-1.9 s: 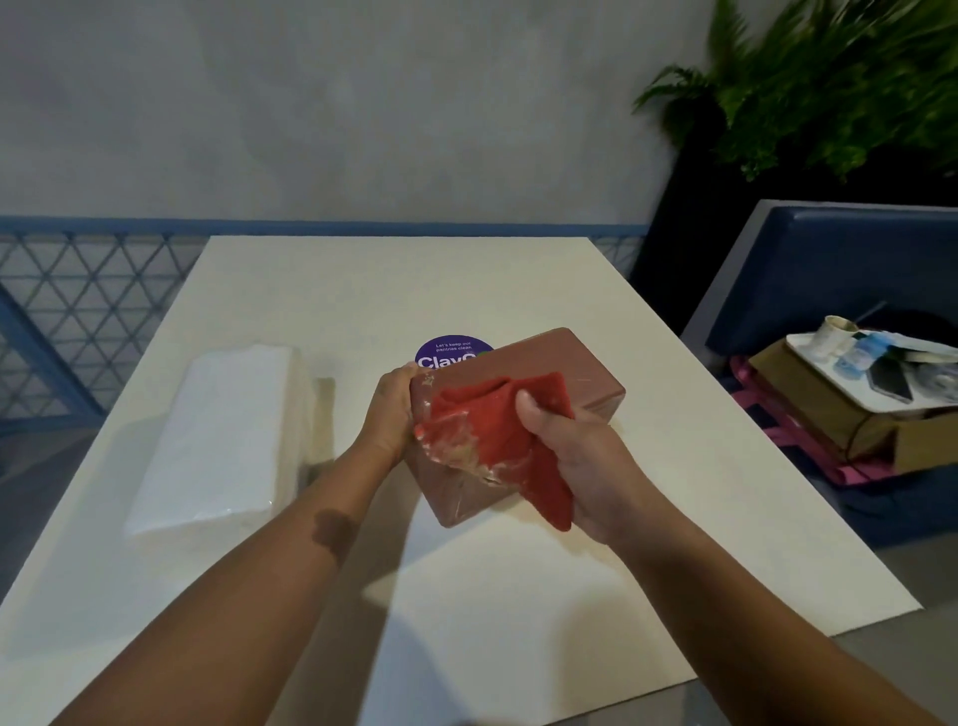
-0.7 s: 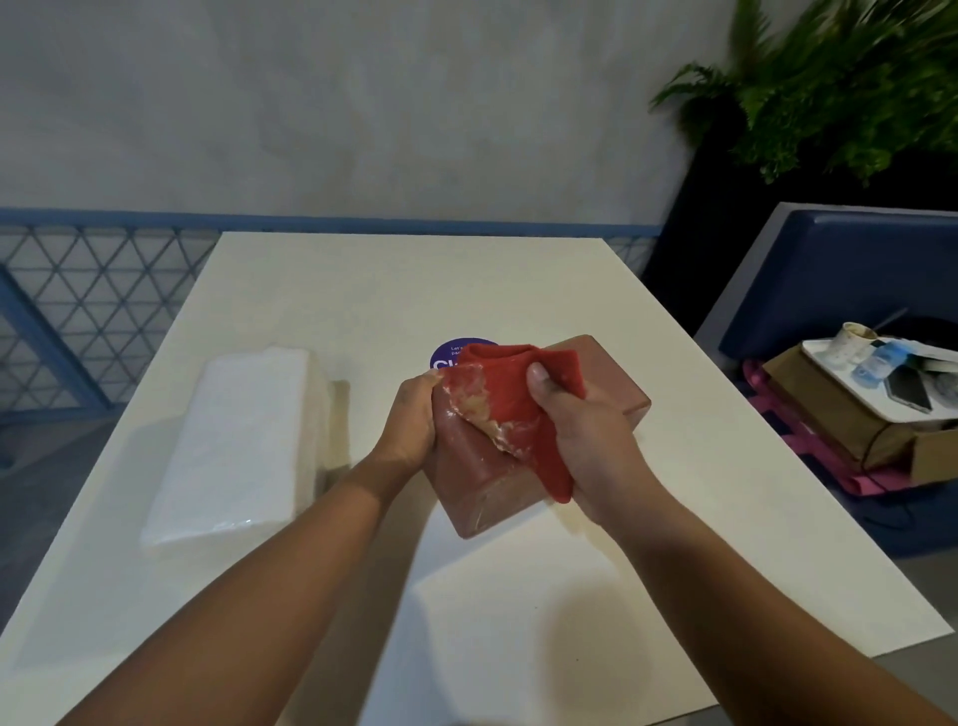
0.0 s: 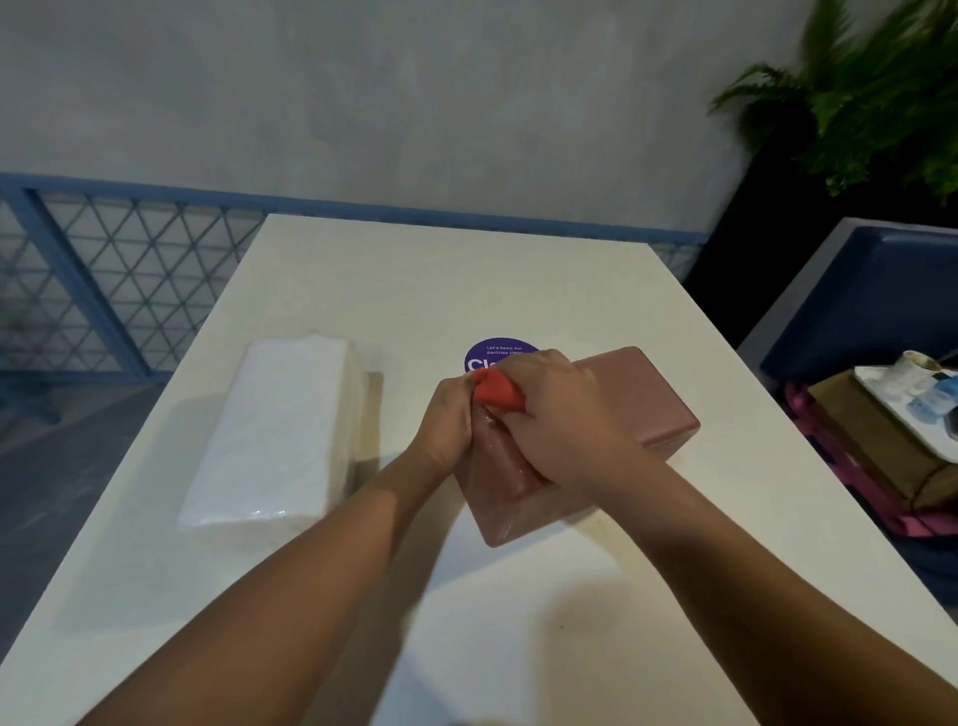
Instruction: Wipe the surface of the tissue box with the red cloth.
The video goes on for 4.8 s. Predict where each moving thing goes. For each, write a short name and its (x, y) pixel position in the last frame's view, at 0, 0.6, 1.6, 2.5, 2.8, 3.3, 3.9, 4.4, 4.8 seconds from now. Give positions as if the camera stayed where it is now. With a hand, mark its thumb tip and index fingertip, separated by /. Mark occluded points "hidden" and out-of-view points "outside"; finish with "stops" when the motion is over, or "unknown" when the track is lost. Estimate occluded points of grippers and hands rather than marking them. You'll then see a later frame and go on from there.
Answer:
red cloth: (498, 391) (510, 482) (592, 355) (581, 414) (574, 397) (508, 466) (653, 397) (534, 473) (660, 375)
brown tissue box base: (576, 440) (579, 431) (558, 452) (546, 453) (552, 448) (582, 428) (561, 444) (577, 433) (566, 445)
left hand: (482, 388)/(502, 401) (486, 377)/(517, 400) (491, 380)/(512, 388) (489, 378)/(516, 389) (485, 376)/(509, 388) (500, 382)/(501, 398) (489, 374)/(503, 393) (477, 345)/(523, 395) (491, 367)/(514, 386)
right hand: (486, 392)/(480, 376) (519, 498)/(475, 478) (561, 348)/(601, 333) (575, 494)/(557, 363) (569, 415)/(551, 367) (538, 485)/(498, 447) (664, 403)/(665, 396) (552, 490)/(529, 472) (661, 370)/(664, 382)

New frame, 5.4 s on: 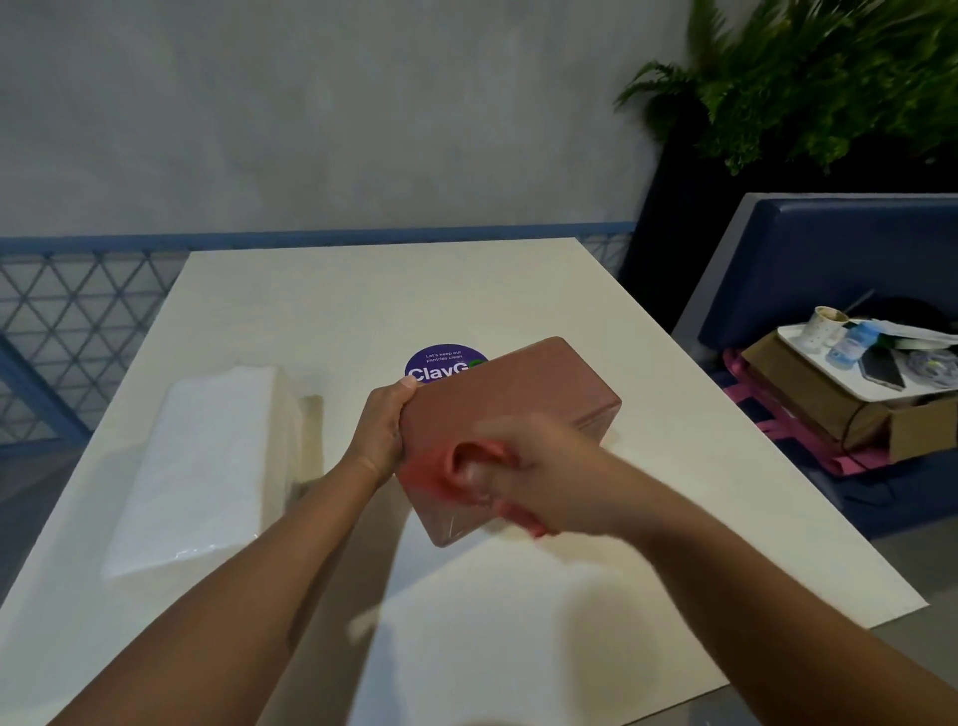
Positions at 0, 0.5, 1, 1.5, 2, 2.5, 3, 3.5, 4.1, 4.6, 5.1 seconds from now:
red cloth: (457, 472) (465, 386) (480, 469) (554, 431) (592, 432) (642, 342) (629, 339) (660, 383) (670, 428) (694, 392) (731, 476)
brown tissue box base: (509, 419) (499, 445) (504, 421) (498, 436) (493, 440) (504, 440) (508, 413) (534, 437) (527, 468) (548, 464) (541, 462)
yellow slotted lid: hidden hidden hidden hidden hidden hidden hidden (523, 373) (523, 402) (535, 399) (531, 398)
left hand: (420, 373)/(445, 394) (416, 374)/(444, 398) (419, 373)/(447, 395) (412, 378)/(441, 394) (415, 379)/(442, 392) (425, 373)/(458, 393) (461, 363)/(470, 376) (505, 401)/(505, 386) (500, 441)/(502, 415) (557, 423)/(533, 431) (794, 458)/(761, 531)
right hand: (460, 465)/(474, 491) (459, 384)/(464, 380) (486, 473)/(483, 491) (565, 458)/(544, 428) (623, 395)/(570, 388) (683, 312)/(640, 322) (662, 310)/(616, 319) (708, 353)/(641, 352) (723, 403)/(672, 388) (750, 358)/(722, 355) (760, 493)/(742, 446)

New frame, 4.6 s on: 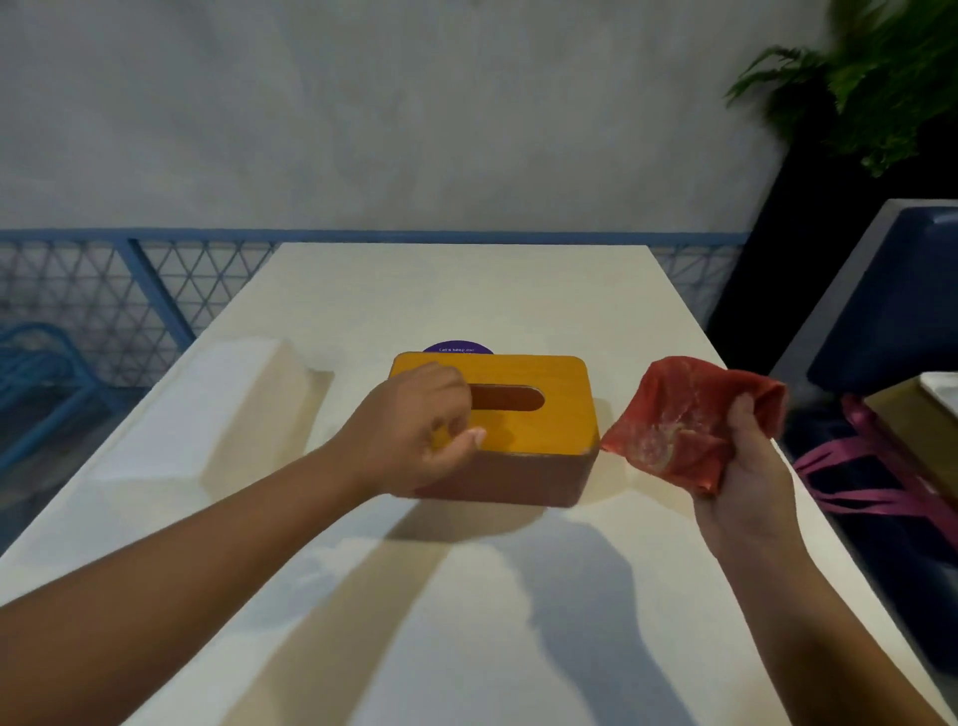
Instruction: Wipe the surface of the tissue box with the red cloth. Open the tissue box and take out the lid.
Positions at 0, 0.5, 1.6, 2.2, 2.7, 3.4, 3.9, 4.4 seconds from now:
red cloth: (689, 422) (685, 532) (873, 655) (781, 585) (778, 568) (766, 601) (789, 577) (789, 577)
brown tissue box base: (501, 472) (494, 468) (494, 468) (494, 468) (494, 468) (494, 468) (494, 468) (482, 471)
left hand: (480, 424)/(455, 429) (684, 505)/(672, 591) (853, 594)/(834, 636) (749, 520)/(730, 530) (755, 532)/(714, 481) (708, 541)/(679, 502) (435, 410)/(434, 382) (390, 381)/(396, 356)
right hand: (744, 388)/(713, 382) (689, 548)/(690, 489) (892, 575)/(897, 599) (804, 538)/(799, 545) (806, 561)/(771, 523) (737, 523)/(715, 477) (543, 418)/(557, 390) (481, 418)/(495, 388)

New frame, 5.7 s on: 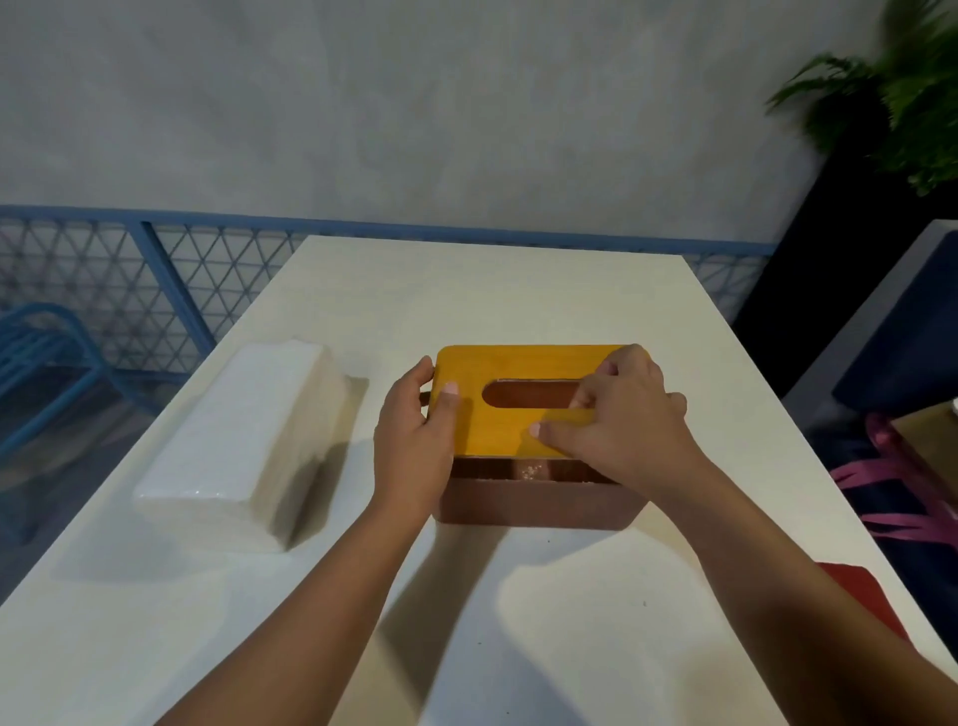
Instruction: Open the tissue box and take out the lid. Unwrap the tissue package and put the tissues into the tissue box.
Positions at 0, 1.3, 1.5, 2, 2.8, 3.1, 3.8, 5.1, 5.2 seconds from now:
brown tissue box base: (539, 491) (525, 453) stops
yellow slotted lid: (539, 398) (753, 454) (737, 464) (740, 473) (687, 437) stops
plastic-wrapped white tissue pack: (247, 443) (247, 443) (247, 443) (247, 443) (247, 443) (247, 443) (261, 422) (240, 454) (239, 454)
left hand: (446, 376)/(432, 351) (697, 408)/(682, 395) (680, 421)/(663, 402) (701, 409)/(682, 392) (335, 293)/(320, 279) (223, 339)/(201, 328) (225, 349)/(225, 367) (202, 355)/(168, 343) (198, 357)/(181, 311)
right hand: (530, 419)/(566, 416) (813, 464)/(834, 435) (797, 470)/(817, 447) (788, 443)/(798, 423) (415, 336)/(427, 309) (276, 361)/(317, 332) (273, 361)/(302, 370) (233, 327)/(282, 351) (229, 330)/(271, 355)

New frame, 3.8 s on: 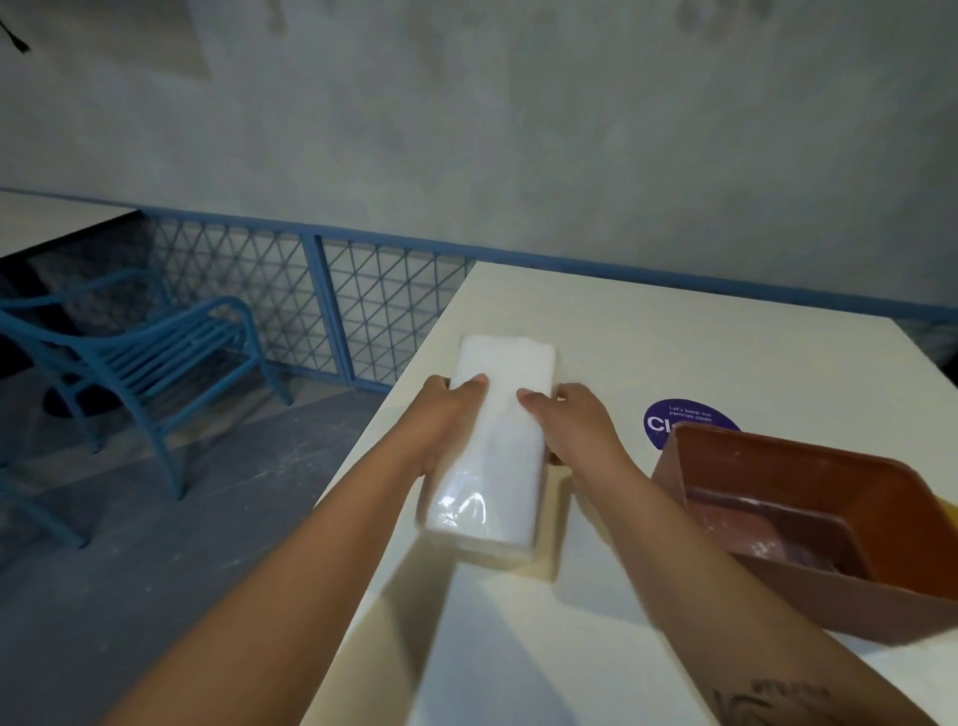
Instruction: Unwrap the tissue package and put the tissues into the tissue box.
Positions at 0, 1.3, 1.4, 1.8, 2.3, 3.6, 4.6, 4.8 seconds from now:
plastic-wrapped white tissue pack: (494, 446) (536, 484) (534, 483) (534, 485) (533, 491) (537, 490) (552, 474) (542, 472)
left hand: (478, 372)/(459, 386) (558, 390)/(498, 370) (542, 390)/(506, 340) (549, 400)/(527, 349) (488, 358)/(511, 348) (559, 393)/(512, 336) (554, 396)/(542, 351) (528, 344)/(533, 359)
right hand: (520, 389)/(532, 400) (524, 357)/(551, 384) (521, 359)/(544, 387) (537, 373)/(544, 387) (550, 272)/(563, 313) (516, 548)/(536, 552) (639, 409)/(629, 400) (587, 405)/(589, 379)

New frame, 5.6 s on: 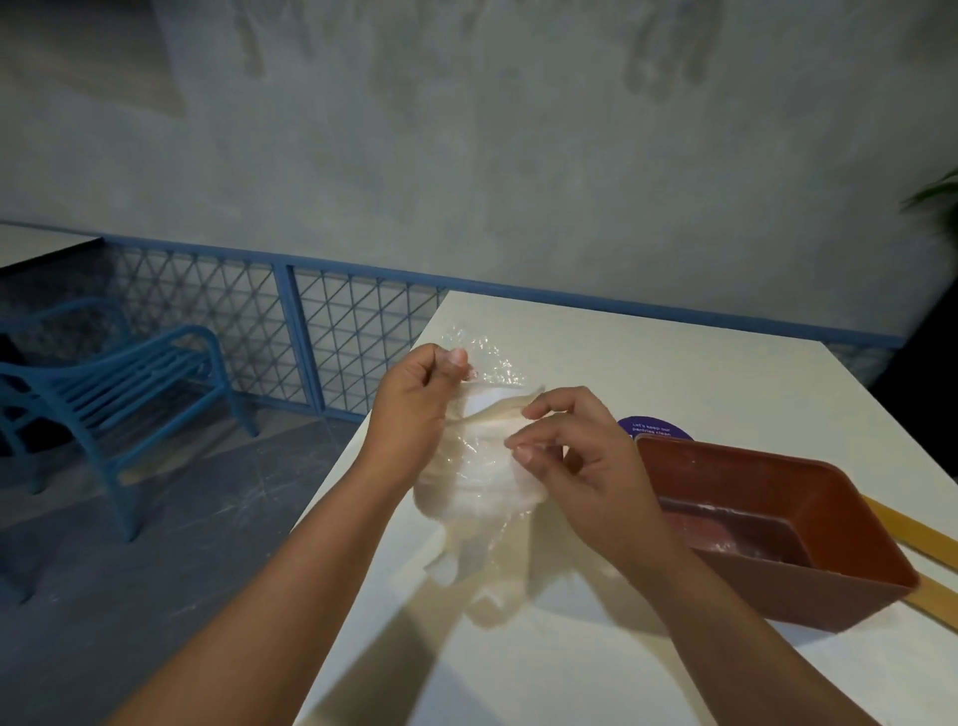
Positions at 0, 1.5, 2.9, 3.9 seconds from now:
plastic-wrapped white tissue pack: (479, 464) (473, 457) (488, 459) (495, 442)
left hand: (459, 344)/(471, 375) (404, 416)/(402, 391) (438, 416)/(471, 378) (444, 397)/(471, 345)
right hand: (513, 443)/(503, 445) (542, 418)/(497, 382) (507, 406)/(502, 394) (510, 364)/(507, 357)

